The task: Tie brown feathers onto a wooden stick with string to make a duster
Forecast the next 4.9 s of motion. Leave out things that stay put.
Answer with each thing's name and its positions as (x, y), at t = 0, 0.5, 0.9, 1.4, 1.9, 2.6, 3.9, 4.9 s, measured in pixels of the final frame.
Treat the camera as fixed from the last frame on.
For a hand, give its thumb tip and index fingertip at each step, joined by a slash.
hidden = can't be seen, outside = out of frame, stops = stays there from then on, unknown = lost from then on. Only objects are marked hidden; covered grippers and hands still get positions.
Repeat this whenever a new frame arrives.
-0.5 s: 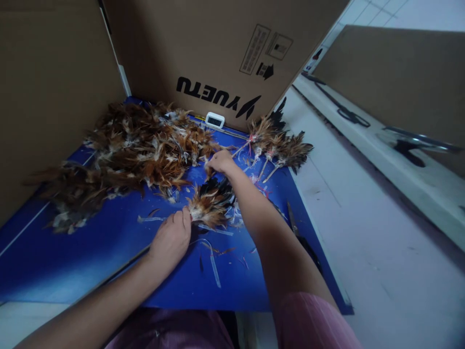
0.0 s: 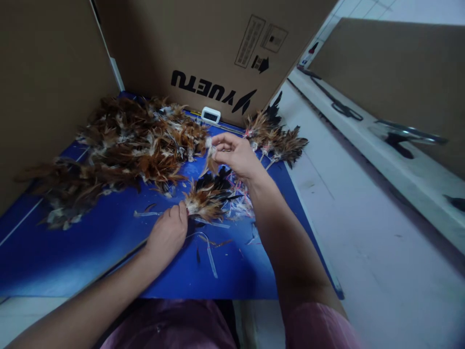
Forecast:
feather duster on long wooden stick: (196, 205) (193, 205) (192, 206) (192, 206) (193, 203) (197, 203) (190, 197) (186, 197)
small brown feather tuft: (211, 155) (194, 204) (192, 204) (193, 204) hidden hidden hidden hidden
pale plastic string: (213, 223) (213, 223) hidden hidden hidden hidden (191, 224) hidden
left hand: (179, 218)/(182, 204) (181, 218)/(182, 213) (180, 218)/(183, 205) (182, 218)/(184, 197) (179, 218)/(182, 205) (178, 216)/(180, 207) (180, 210)/(178, 209) (180, 207)/(175, 208)
right hand: (212, 158)/(210, 150) (200, 201)/(192, 206) (201, 203)/(197, 209) (200, 203)/(196, 207) (193, 201)/(190, 204) (212, 224)/(214, 220) (200, 229)/(199, 233) (196, 207)/(194, 207)

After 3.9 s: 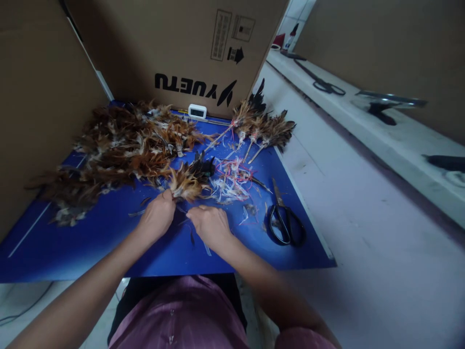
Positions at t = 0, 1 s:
right hand: (191, 214)/(192, 219) (187, 196)/(187, 197)

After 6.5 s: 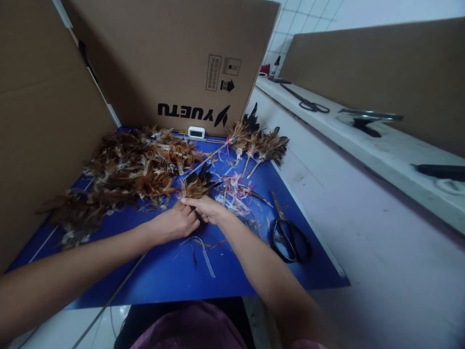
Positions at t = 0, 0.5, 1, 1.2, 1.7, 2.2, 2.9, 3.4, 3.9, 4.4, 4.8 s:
feather duster on long wooden stick: (190, 195) (187, 199) (187, 202) (187, 201) (188, 201) (186, 206) (181, 202) (178, 198) (179, 200) stops
pale plastic string: hidden hidden hidden hidden hidden hidden (177, 228) (219, 215) hidden hidden hidden
left hand: (193, 222)/(194, 221) (197, 235)/(194, 231) (173, 202)/(176, 197) (184, 201)/(182, 205) (190, 203)/(186, 213) (184, 206)/(182, 213) (178, 200)/(179, 208) (175, 197)/(174, 204) (175, 199)/(176, 208) (176, 198)/(182, 212) (178, 201)/(183, 211)
right hand: (181, 200)/(191, 208) (181, 208)/(195, 209) (186, 215)/(195, 210) (187, 214)/(196, 210) (188, 215)/(196, 210) (185, 221)/(188, 216) (188, 219)/(190, 217) (247, 211)/(246, 215) (179, 214)/(183, 215) (179, 206)/(184, 209) (180, 206)/(185, 204)

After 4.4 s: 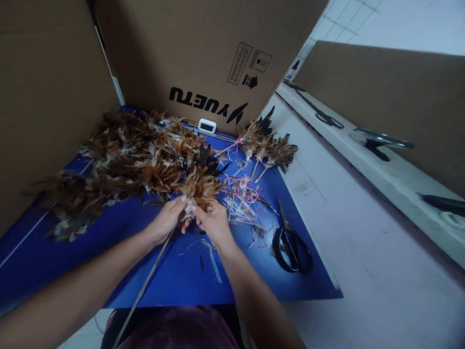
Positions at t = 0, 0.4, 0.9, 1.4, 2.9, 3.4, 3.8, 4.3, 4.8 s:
feather duster on long wooden stick: (195, 198) (196, 197) (196, 198) (200, 196) (216, 192) (215, 191) (212, 192) stops
left hand: (190, 197)/(194, 211) (192, 200)/(194, 209) (192, 202)/(192, 211) (196, 205)/(197, 210) (206, 202)/(206, 191) (207, 205)/(204, 191) (202, 181)/(205, 194) (198, 185)/(204, 198) (198, 203)/(192, 191)
right hand: (192, 205)/(196, 208) (194, 205)/(197, 203) (191, 208)/(196, 204) (195, 205)/(196, 200) (212, 200)/(205, 196) (215, 197)/(210, 191) stops

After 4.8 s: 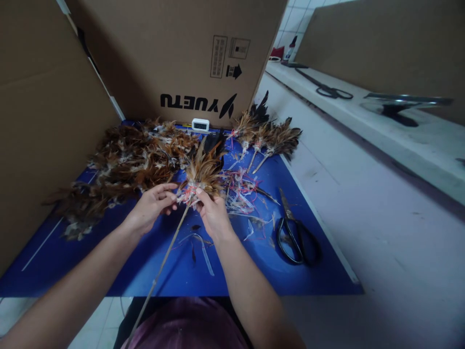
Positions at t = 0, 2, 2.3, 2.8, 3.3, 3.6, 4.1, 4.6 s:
feather duster on long wooden stick: (194, 188) (191, 195) (189, 191) (189, 190) (177, 183) (180, 179) (197, 183) (198, 189)
left hand: (180, 198)/(178, 188) (187, 194)/(193, 199) (185, 195)/(191, 198) (186, 196)/(193, 199) (175, 185)/(179, 192) (177, 184)/(181, 194) (195, 200)/(196, 192) (188, 200)/(184, 185)
right hand: (197, 189)/(195, 186) (190, 198)/(195, 202) (192, 196)/(191, 199) (192, 191)/(200, 192) (208, 186)/(217, 179) (184, 192)/(186, 189) (187, 180)/(189, 182) (193, 183)/(195, 189)

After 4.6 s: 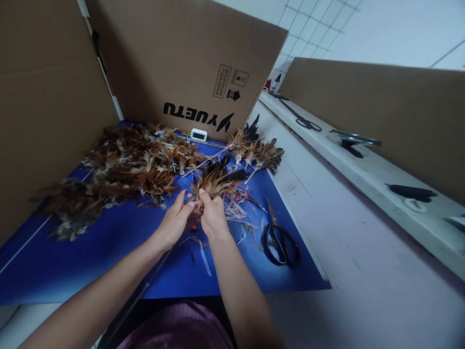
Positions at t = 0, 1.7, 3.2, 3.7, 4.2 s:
feather duster on long wooden stick: (203, 194) (202, 203) (203, 204) (205, 204) hidden
brown feather with white base: hidden hidden (192, 196) (178, 181) (184, 183)
left hand: (194, 203)/(188, 190) (188, 221)/(185, 203) (189, 199)/(189, 198) (173, 186)/(170, 188) (177, 187)/(172, 190)

